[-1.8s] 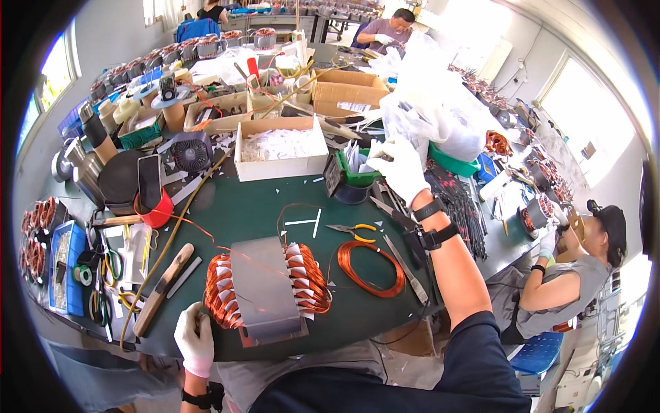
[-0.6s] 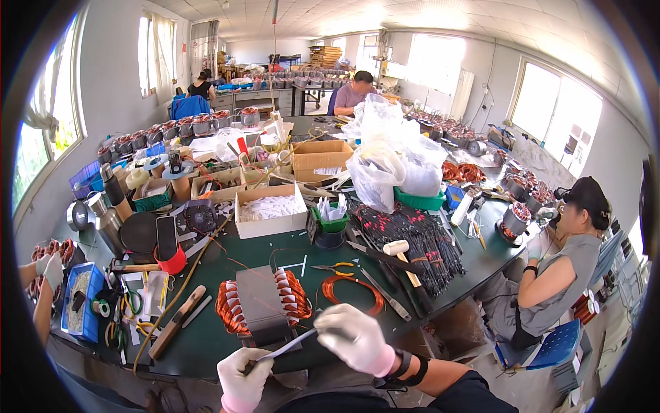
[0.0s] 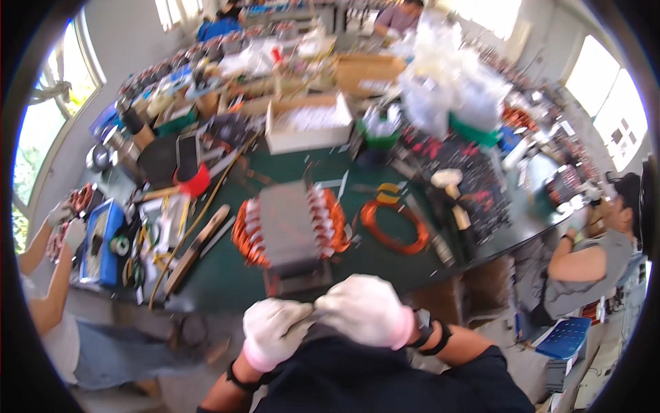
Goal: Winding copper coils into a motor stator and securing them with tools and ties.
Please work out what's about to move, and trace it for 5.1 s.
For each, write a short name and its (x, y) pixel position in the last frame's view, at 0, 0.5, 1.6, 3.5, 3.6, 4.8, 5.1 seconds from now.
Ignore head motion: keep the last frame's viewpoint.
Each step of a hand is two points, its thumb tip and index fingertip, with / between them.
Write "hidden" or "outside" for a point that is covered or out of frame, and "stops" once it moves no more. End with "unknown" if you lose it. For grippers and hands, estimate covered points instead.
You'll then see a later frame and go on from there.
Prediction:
left hand: (311, 317)/(308, 312) (252, 261)/(244, 247) (256, 276)/(244, 241) (242, 254)/(258, 254) (239, 254)/(255, 254) (262, 246)/(274, 231) (258, 253)/(267, 234)
right hand: (325, 318)/(324, 306) (341, 251)/(336, 248) (313, 250)/(308, 247) (330, 256)/(323, 233) (329, 255)/(321, 234) (350, 252)/(345, 228) (343, 253)/(341, 237)

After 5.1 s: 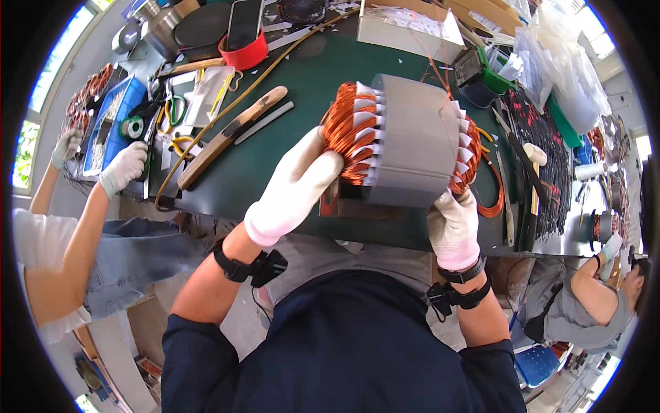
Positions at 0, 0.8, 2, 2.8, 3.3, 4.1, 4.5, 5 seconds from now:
motor stator with copper windings: (404, 139) (362, 150) (259, 181) (232, 190) (212, 220) (214, 219) (282, 200) (353, 162)
long flat metal blade tool: (506, 196) (506, 196) hidden (446, 173) (448, 167) (408, 148) (491, 78) (508, 157)
left hand: (334, 155)/(346, 131) (334, 150)/(354, 126) (169, 158)/(179, 133) (172, 151)/(183, 127) (176, 158)/(186, 135) (216, 159)/(222, 142) (240, 214)/(239, 194) (278, 109)/(304, 113)
right hand: (434, 189)/(436, 167) (413, 145)/(406, 150) (455, 178)/(457, 162) (474, 210)/(471, 184) (453, 195)/(457, 176) (423, 183)/(439, 170) (521, 119)/(511, 95) (512, 191)/(515, 176)

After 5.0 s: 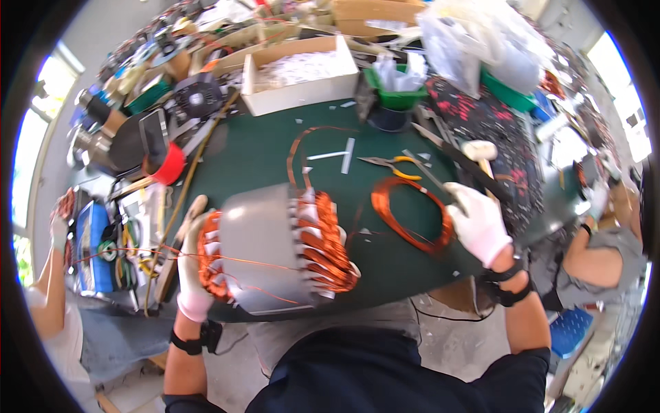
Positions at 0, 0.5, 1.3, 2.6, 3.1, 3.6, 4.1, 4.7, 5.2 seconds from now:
motor stator with copper windings: (273, 250) (276, 239) (361, 220) (337, 237) (245, 270) (250, 255) (239, 257) (237, 273) (235, 262)
black-handled metal rod tool: hidden (454, 183) hidden hidden (345, 234) (352, 232) (357, 235) (368, 241) (352, 239)
left hand: (195, 230)/(215, 226) (223, 212)/(235, 210) (258, 236)/(259, 213) (253, 243)/(259, 214) (187, 220)/(227, 220) (176, 280)/(153, 266) (371, 276)/(365, 248) (366, 265)/(355, 248) (360, 283)/(359, 267)
right hand: (451, 207)/(450, 189) (451, 193)/(461, 174) (456, 223)/(451, 213) (416, 235)/(414, 228) (365, 244)/(395, 231) (369, 239)/(395, 226) (384, 235)/(400, 226) (404, 252)/(423, 244) (383, 244)/(398, 238)

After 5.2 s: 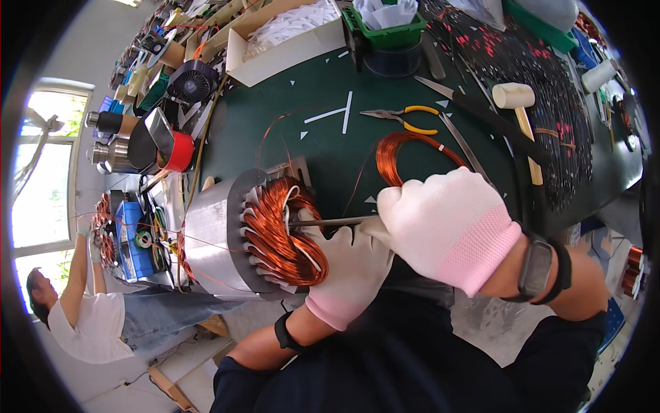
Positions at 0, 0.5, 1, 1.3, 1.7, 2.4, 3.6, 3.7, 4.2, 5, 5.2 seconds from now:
motor stator with copper windings: (253, 233) (263, 227) (263, 227) (263, 227) (263, 227) (263, 227) (263, 227) (263, 227) (373, 191) (400, 192) (365, 193)
black-handled metal rod tool: (345, 221) (366, 215) (359, 223) (355, 228) (347, 237) (362, 248) (362, 248) (362, 248) hidden hidden hidden
thin yellow strip: hidden hidden hidden hidden hidden hidden (272, 324) (278, 321) (209, 239) (247, 221) (246, 222)
left hand: (379, 256)/(378, 240) (292, 337)/(284, 336) (290, 364)/(293, 337) (270, 372)/(269, 349) (185, 202)/(184, 202) (186, 182)/(186, 171) (268, 319)/(259, 314) (274, 320)/(262, 316) (218, 250)/(214, 248) (252, 225)/(242, 224) (247, 219)/(244, 224)
right hand: (395, 221)/(414, 215) (411, 212)/(440, 203) (465, 203)/(453, 186) (456, 198)/(445, 180) (443, 241)/(432, 226) (439, 268)/(439, 260) (296, 312)/(296, 321) (304, 314)/(308, 321) (446, 213)/(427, 195) (461, 207)/(443, 189) (434, 187)/(443, 187)

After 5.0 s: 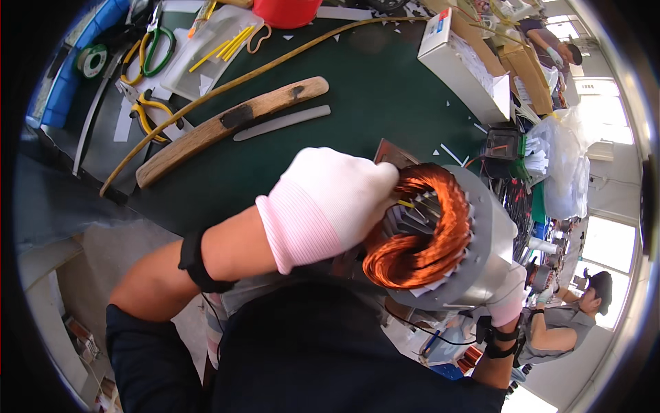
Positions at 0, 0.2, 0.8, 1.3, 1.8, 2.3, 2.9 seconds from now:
motor stator with copper windings: (438, 235) (418, 220) (436, 227) (439, 234) (444, 242) (442, 241) (400, 214)
small flat gray stick: (283, 123) (283, 123) (283, 123) (349, 158) (390, 196) (397, 194) (291, 169)
left hand: (383, 202)/(368, 191) (386, 193)/(360, 188) (361, 183)/(361, 168) (315, 167)/(319, 159) (365, 210)/(354, 197) (352, 194)/(357, 174) (371, 210)/(383, 183)
right hand: (484, 272)/(481, 258) (481, 255)/(484, 258) (491, 275)/(490, 273) (516, 252)/(517, 239) (535, 205)/(515, 193) (542, 214)/(525, 197) (468, 224)/(469, 230)

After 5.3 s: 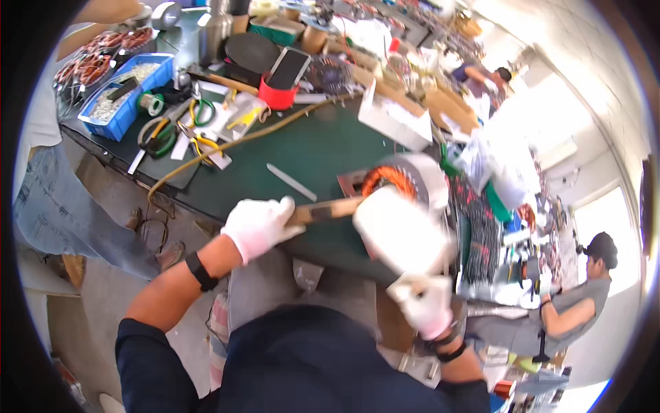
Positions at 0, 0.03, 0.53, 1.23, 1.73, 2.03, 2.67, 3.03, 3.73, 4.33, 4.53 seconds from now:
motor stator with copper windings: (405, 183) (405, 183) (405, 183) (384, 178) (394, 176) (394, 176) (394, 176) (394, 176) (394, 176) (394, 186) (387, 184)
worn wooden stick: (315, 213) (320, 209) (315, 184) (429, 255) (391, 238) (391, 240) (406, 271) (246, 166) (275, 145) stops
white mallet with wooden handle: (407, 243) (460, 235) (415, 263) (473, 283) (459, 240) (436, 231) (458, 220) (434, 223) (479, 244) stops
metal stator stand: (354, 191) (354, 191) (354, 191) (356, 224) (354, 215) (354, 215) (354, 215) (354, 215) (372, 234) stops
left hand: (296, 229)/(278, 214) (296, 228)/(277, 213) (313, 242)/(311, 235) (335, 235)/(349, 219) (400, 270)/(402, 268) (400, 273)/(400, 271) (391, 279)/(387, 265) (240, 170)/(236, 173) (348, 245)/(354, 230) (356, 174)/(353, 166) (339, 171)/(339, 170)
right hand: (398, 287)/(404, 288) (415, 284)/(420, 286) (375, 295)/(374, 276) (429, 311)/(434, 296) (446, 285)/(457, 268) (433, 273)/(438, 269) (426, 256)/(422, 264) (394, 260)/(387, 263) (425, 256)/(433, 244) (411, 203)/(414, 193) (403, 206)/(407, 200)

